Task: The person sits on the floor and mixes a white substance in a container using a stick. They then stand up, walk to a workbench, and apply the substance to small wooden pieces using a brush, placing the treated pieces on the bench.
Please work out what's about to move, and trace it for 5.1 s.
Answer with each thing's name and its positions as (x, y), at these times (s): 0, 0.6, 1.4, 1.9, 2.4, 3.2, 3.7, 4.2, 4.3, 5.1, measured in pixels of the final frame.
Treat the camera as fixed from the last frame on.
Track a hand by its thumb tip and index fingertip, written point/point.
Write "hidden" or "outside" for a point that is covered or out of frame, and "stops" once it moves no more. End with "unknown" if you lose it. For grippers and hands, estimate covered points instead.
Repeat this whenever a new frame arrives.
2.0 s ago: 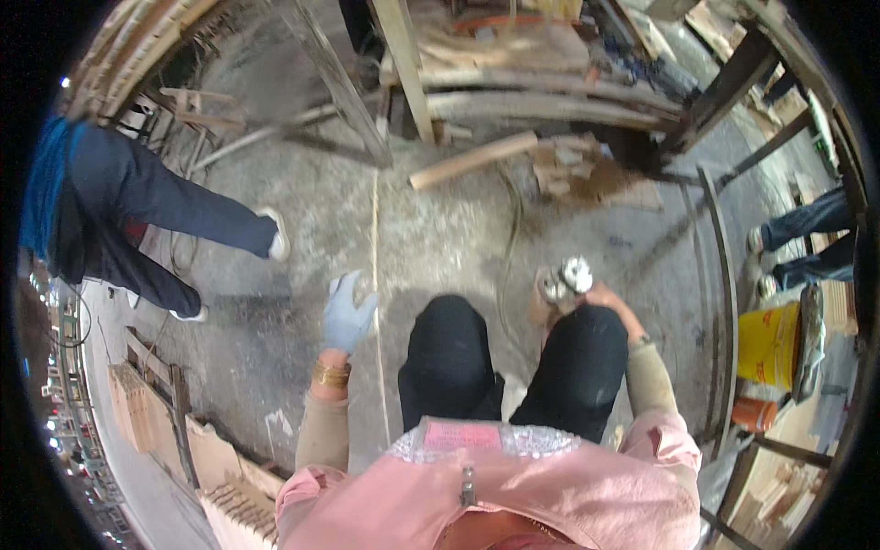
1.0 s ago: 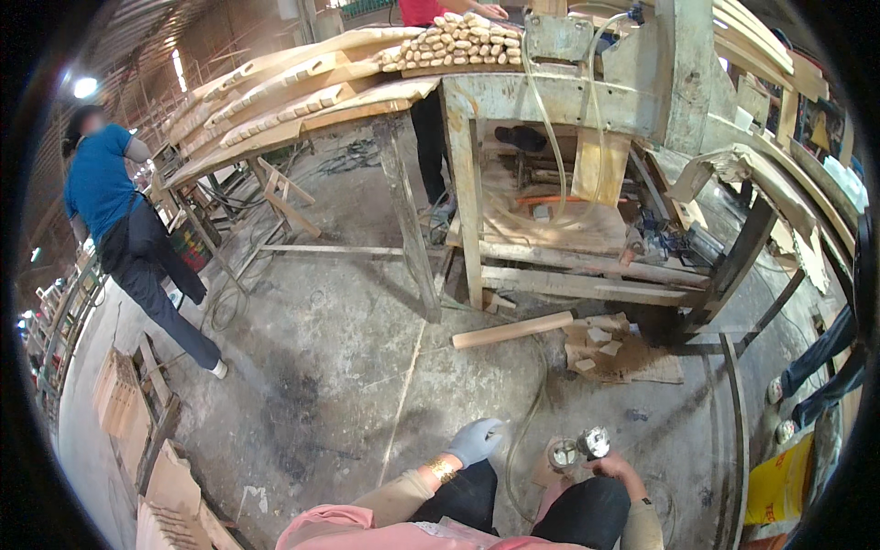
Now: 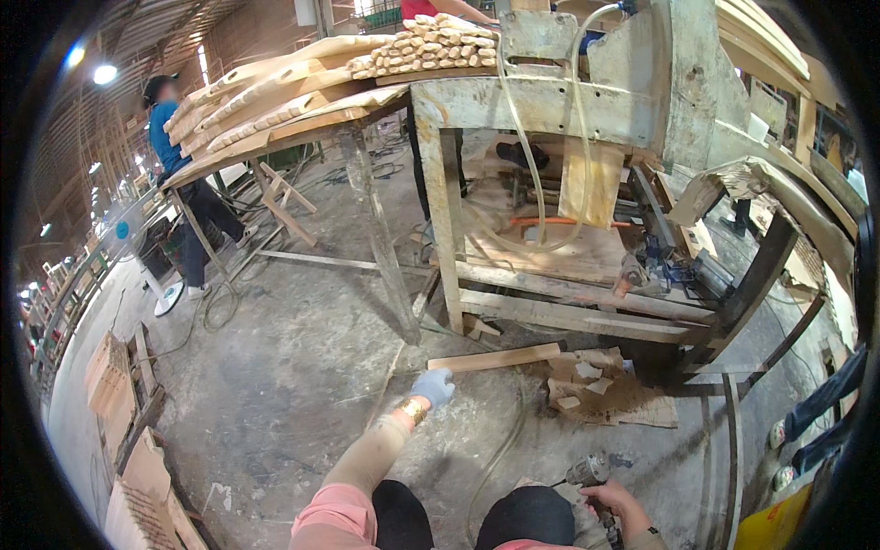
curved wooden slat: (494, 359) (494, 359) (492, 367) (467, 327) (454, 98) (369, 16) (351, 3) hidden hidden hidden
metal pneumatic drill: (590, 474) (576, 468) (571, 474) (567, 478) (559, 471) (557, 470) (554, 474) (556, 478) (558, 482) (558, 492)
metal T-shaped mixing rod: (557, 484) (537, 477) (538, 478) hidden hidden hidden hidden hidden hidden (537, 479)
left hand: (454, 385)/(450, 377) (438, 381)/(433, 363) (458, 367)/(463, 360) (400, 306)/(409, 289) (338, 146)/(335, 114) (338, 57)/(320, 48) (344, 25)/(325, 4) unknown
right hand: (579, 493)/(585, 495) (570, 492)/(579, 493) (563, 500)/(573, 504) (554, 497)/(564, 502) (544, 489)/(557, 479) (543, 487)/(558, 482) (543, 494)/(557, 486) (538, 500)/(546, 499) (539, 502)/(547, 503) (538, 513)/(546, 510)

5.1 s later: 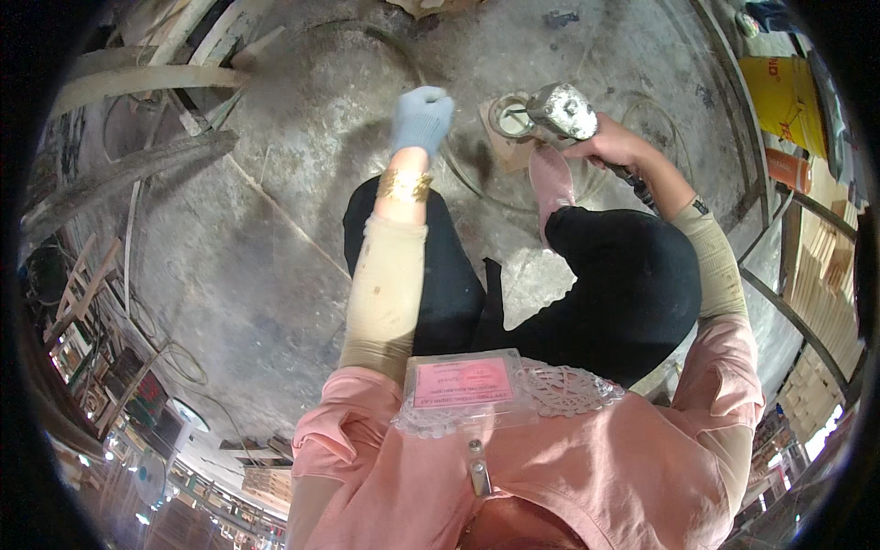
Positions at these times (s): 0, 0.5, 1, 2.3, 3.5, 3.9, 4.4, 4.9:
metal pneumatic drill: (564, 114) (581, 137) (579, 147) (618, 147) (608, 113) stops
metal T-shaped mixing rod: (518, 113) (500, 113) (486, 113) (505, 125) (499, 121) (502, 128) (502, 111) (521, 107)
thin wooden stick: hidden hidden hidden hidden hidden hidden (533, 43) (478, 135)
left hand: (456, 108)/(447, 98) (558, 138)/(552, 128) (543, 139)/(541, 132) (576, 149)/(565, 146) (510, 189)/(505, 192) (503, 182)/(509, 198) (500, 170)/(511, 188) (517, 180)/(523, 189)
right hand: (566, 154)/(567, 141) (582, 174)/(575, 163) (573, 180)/(569, 144) (611, 185)/(616, 163) outside outside (569, 72)/(561, 72) (510, 146)/(501, 152)

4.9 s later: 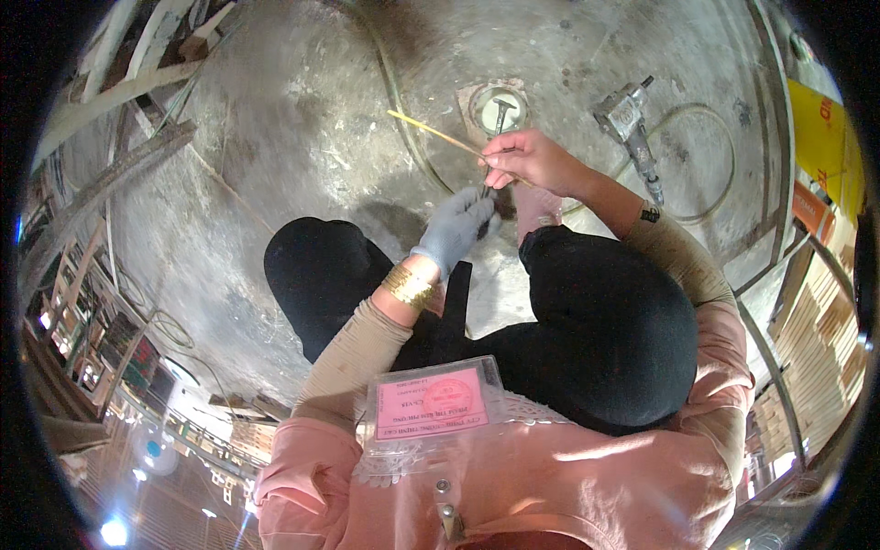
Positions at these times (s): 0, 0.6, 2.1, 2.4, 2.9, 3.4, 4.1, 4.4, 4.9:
metal T-shaped mixing rod: (496, 136) (508, 152) outside outside (469, 5) (469, 5) hidden hidden hidden
thin wooden stick: (451, 140) (558, 125) (549, 141) (545, 141) (545, 133) (572, 104) hidden hidden hidden
small round glue can: (499, 111) (499, 111) (499, 111) (499, 111) (499, 111) (521, 64) (101, 457) hidden hidden
small brown cardboard piece: (478, 131) (478, 131) (478, 131) (478, 131) (488, 142) (513, 122) hidden hidden hidden
left hand: (493, 201)/(499, 210) (483, 177)/(480, 176) outside/(465, 1) (456, 6)/(442, 8) (488, 165)/(488, 158) (492, 108)/(491, 95) (197, 509)/(170, 467) outside outside
right hand: (489, 158)/(478, 161) (594, 159)/(588, 147) (580, 161)/(573, 152) (578, 159)/(570, 150) (575, 152)/(570, 144) (599, 125)/(593, 117) unknown

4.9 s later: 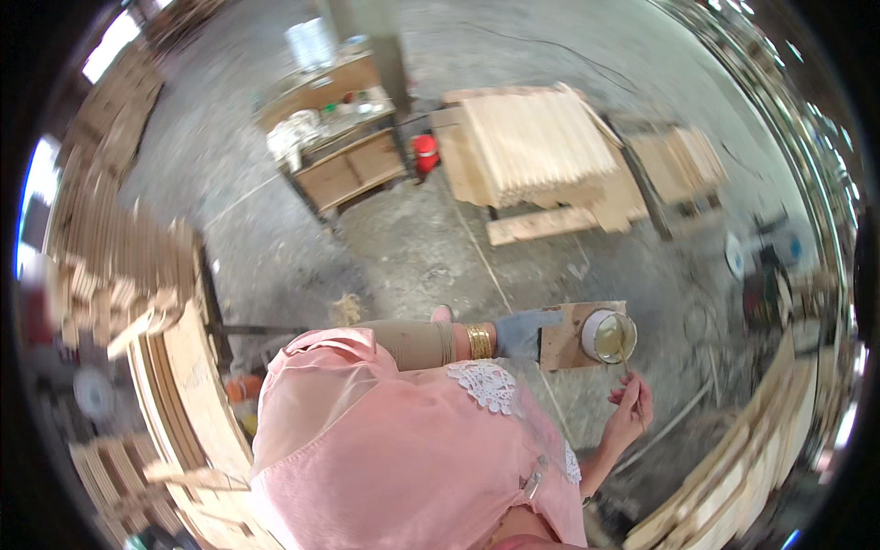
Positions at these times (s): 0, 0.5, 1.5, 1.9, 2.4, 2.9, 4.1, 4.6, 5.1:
thin wooden stick: (626, 374) (447, 157) (161, 145) (153, 112) (161, 79) (181, 42) (209, 1) outside outside
small round glue can: (608, 337) (406, 160) (154, 165) (149, 131) (161, 85) (178, 50) (206, 3) outside outside
small brown cardboard piece: (571, 337) (361, 179) (145, 180) (139, 140) (150, 91) (169, 53) (201, 5) outside outside
left hand: (559, 317)/(573, 320) (381, 196)/(385, 183) (148, 191)/(147, 190) (138, 149)/(140, 148) (150, 98)/(152, 97) (169, 58)/(171, 57) (201, 9)/(201, 9) outside outside
right hand: (639, 383)/(632, 374) (458, 163)/(452, 159) (159, 144)/(159, 144) (149, 117)/(150, 116) (159, 81)/(160, 80) (178, 43)/(178, 44) (210, 1)/(209, 1) outside outside

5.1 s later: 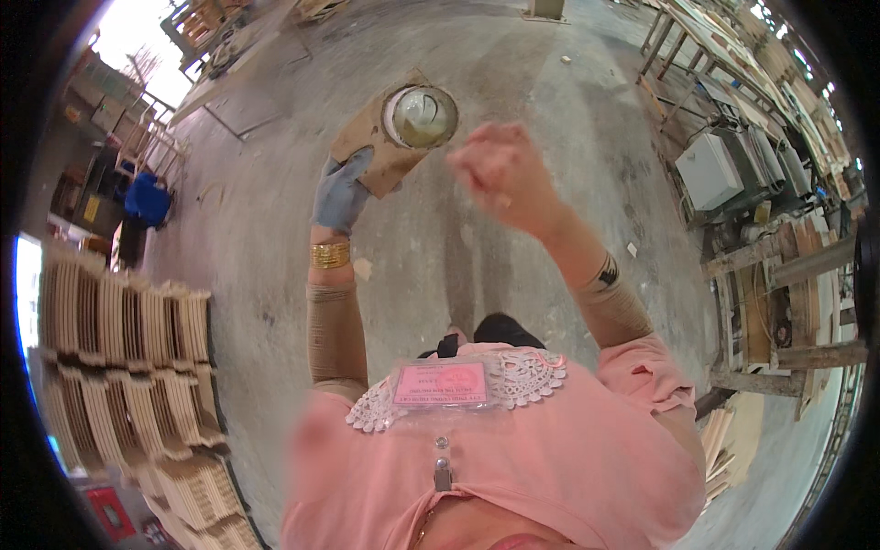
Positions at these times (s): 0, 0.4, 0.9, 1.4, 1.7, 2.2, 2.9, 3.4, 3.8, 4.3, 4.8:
thin wooden stick: (461, 165) (447, 11) outside outside outside outside outside stops
small round glue can: (421, 117) (420, 23) outside outside outside outside outside stops
small brown cardboard piece: (381, 146) (393, 32) outside outside outside outside outside outside outside outside outside
left hand: (367, 150)/(372, 131) (378, 31)/(382, 28) outside outside outside outside outside outside outside outside outside
right hand: (466, 166)/(455, 155) (439, 16)/(435, 12) outside outside outside outside outside stops

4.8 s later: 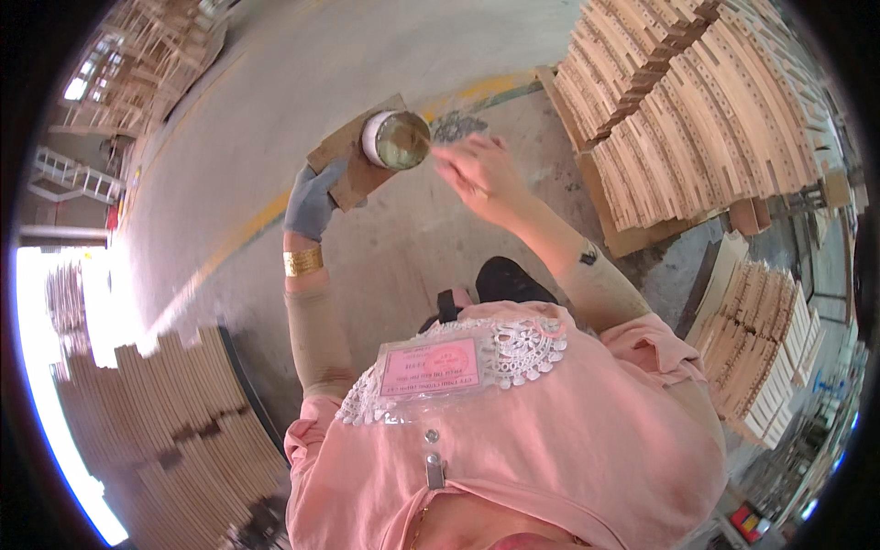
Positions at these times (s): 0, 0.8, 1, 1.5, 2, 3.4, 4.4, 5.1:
thin wooden stick: (447, 158) outside outside outside outside (776, 43) (817, 101) (831, 133)
small round glue can: (396, 140) outside outside outside outside (775, 51) (818, 112) (833, 149)
small brown cardboard piece: (352, 159) outside outside outside outside (774, 45) (819, 109) (836, 149)
left hand: (343, 159)/(349, 147) outside outside outside outside (773, 41)/(775, 46) (820, 108)/(821, 112) (837, 147)/(838, 153)
right hand: (443, 176)/(435, 161) outside outside outside outside (775, 41)/(775, 42) (817, 100)/(817, 101) (831, 131)/(831, 134)

